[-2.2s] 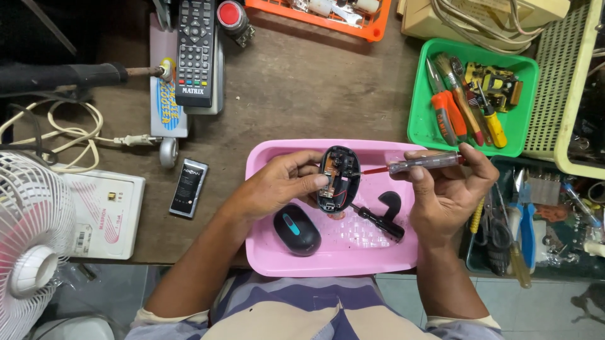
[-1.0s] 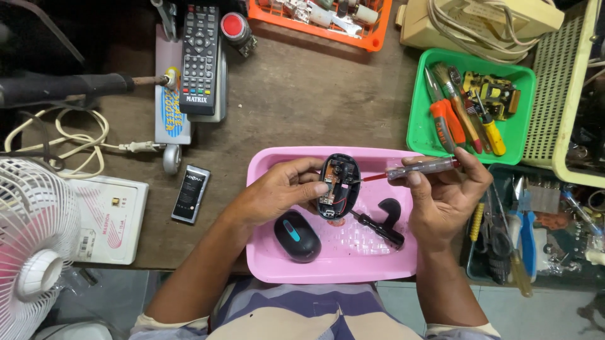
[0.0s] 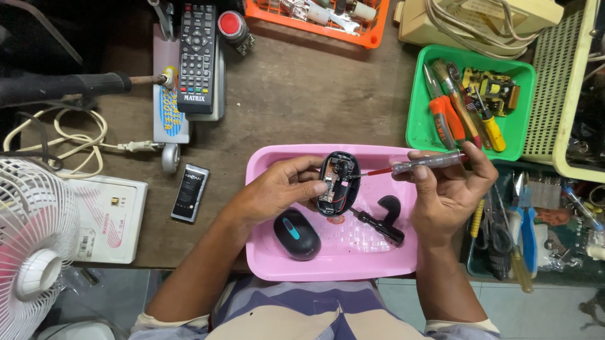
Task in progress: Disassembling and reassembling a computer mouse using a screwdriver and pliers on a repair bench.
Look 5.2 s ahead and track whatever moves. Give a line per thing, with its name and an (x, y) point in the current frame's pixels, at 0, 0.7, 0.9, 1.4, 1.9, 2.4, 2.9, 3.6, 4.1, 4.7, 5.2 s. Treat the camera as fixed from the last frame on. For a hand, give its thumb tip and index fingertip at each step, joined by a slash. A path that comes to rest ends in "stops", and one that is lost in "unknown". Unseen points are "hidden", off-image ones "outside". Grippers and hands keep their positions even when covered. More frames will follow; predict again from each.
right hand: (423, 166)/(464, 150) (420, 168)/(461, 152) (415, 170)/(454, 152) (415, 168)/(455, 149) (412, 166)/(449, 146) (424, 165)/(463, 149) (418, 166)/(459, 150) (422, 167)/(462, 150) (423, 168)/(462, 149) (422, 168)/(462, 149) (414, 168)/(453, 148)

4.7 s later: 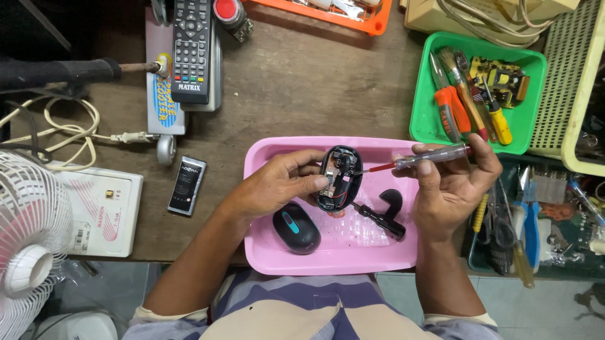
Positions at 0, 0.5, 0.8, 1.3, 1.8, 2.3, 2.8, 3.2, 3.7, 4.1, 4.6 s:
clear-handled screwdriver with red shaft: (417, 159) (411, 161) (409, 161) (411, 160) (414, 160) (413, 161) (411, 172) (402, 176) (404, 176) (405, 175) (413, 171)
right hand: (427, 162)/(470, 142) (419, 162)/(461, 141) (417, 162)/(457, 140) (420, 162)/(461, 143) (424, 162)/(467, 142) (422, 162)/(464, 143) (422, 180)/(465, 163) (414, 184)/(457, 176) (420, 184)/(464, 174) (417, 182)/(464, 169) (426, 178)/(469, 158)

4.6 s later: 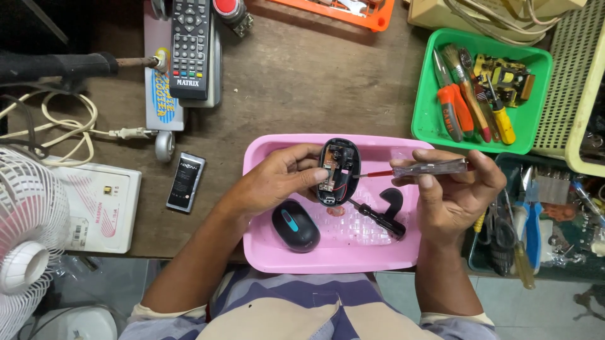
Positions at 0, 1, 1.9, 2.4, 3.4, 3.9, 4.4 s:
open black mouse base with circuit board: (337, 171) (332, 158) stops
clear-handled screwdriver with red shaft: (413, 170) (409, 189) (400, 202) (405, 190) (392, 205) (395, 198) (396, 199)
left hand: (325, 174)/(337, 155) (316, 155)/(327, 144) (318, 159)/(326, 147) stops
right hand: (427, 177)/(471, 157) (424, 195)/(474, 186) (405, 213)/(464, 214) (415, 194)/(466, 189) (397, 212)/(447, 219) (405, 206)/(458, 205) (403, 206)/(456, 203)

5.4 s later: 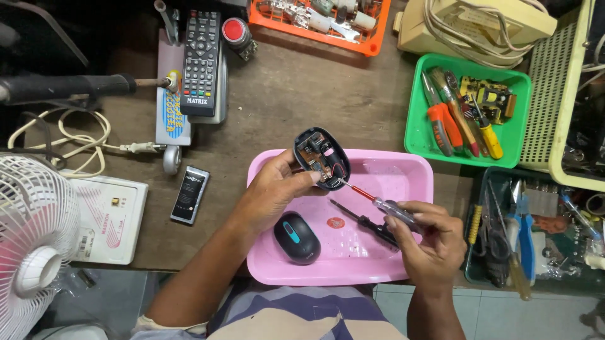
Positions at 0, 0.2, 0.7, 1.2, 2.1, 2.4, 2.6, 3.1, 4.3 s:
open black mouse base with circuit board: (321, 159) (320, 158) (307, 156) (308, 155) (306, 155) (306, 155) (310, 157) (311, 163) (305, 158)
clear-handled screwdriver with red shaft: (381, 204) (374, 205) (364, 207) (360, 207) (355, 205) (382, 203) (379, 194) (367, 205) (367, 205)
orange-handled needle-nose pliers: (439, 112) (439, 112) (439, 112) (439, 112) (439, 112) (439, 112) (439, 112) (439, 112) (444, 163)
left hand: (320, 174)/(326, 159) (320, 173)/(326, 157) (313, 164)/(312, 150) (314, 164)/(313, 148) (313, 162)/(309, 144) (312, 163)/(311, 146) (317, 166)/(316, 151) (318, 169)/(314, 155) (312, 163)/(310, 156)
right hand: (390, 223)/(419, 219) (378, 222)/(389, 202) (372, 225)/(370, 206) (368, 224)/(365, 204) (359, 223)/(357, 202) (387, 216)/(385, 201) (387, 210)/(388, 194) (452, 150)/(456, 141) (464, 186)/(453, 174)

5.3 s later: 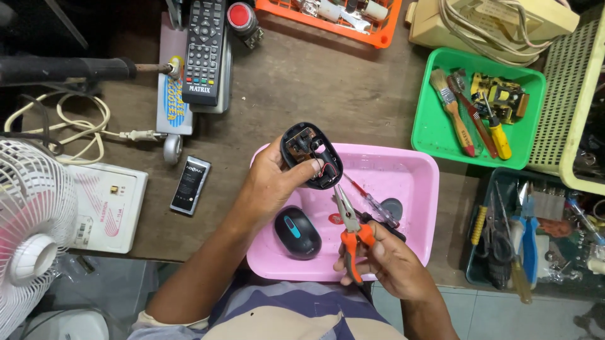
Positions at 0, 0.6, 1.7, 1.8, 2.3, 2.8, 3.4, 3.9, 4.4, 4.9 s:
right hand: (374, 245)/(352, 245) (373, 236)/(348, 234) (369, 232)/(351, 237) (370, 231)/(354, 238) (370, 231)/(354, 236) (366, 231)/(351, 238) (367, 229)/(339, 225) (366, 226)/(354, 245) (366, 232)/(344, 231) (367, 232)/(344, 233)

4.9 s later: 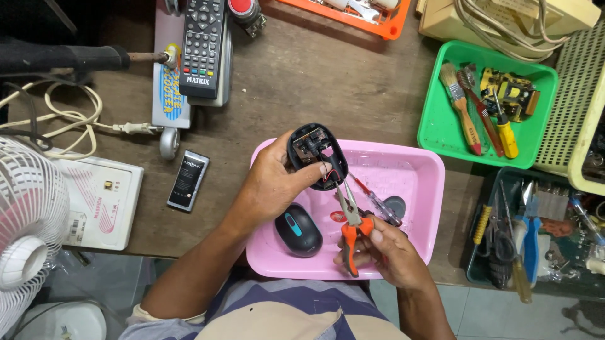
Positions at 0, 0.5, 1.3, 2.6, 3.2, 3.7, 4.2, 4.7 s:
right hand: (370, 230)/(346, 230) (369, 228)/(348, 233) (372, 228)/(357, 236) (368, 229)/(356, 238) (369, 227)/(351, 236) (371, 225)/(349, 234) (368, 227)/(358, 238) (371, 226)/(356, 236)

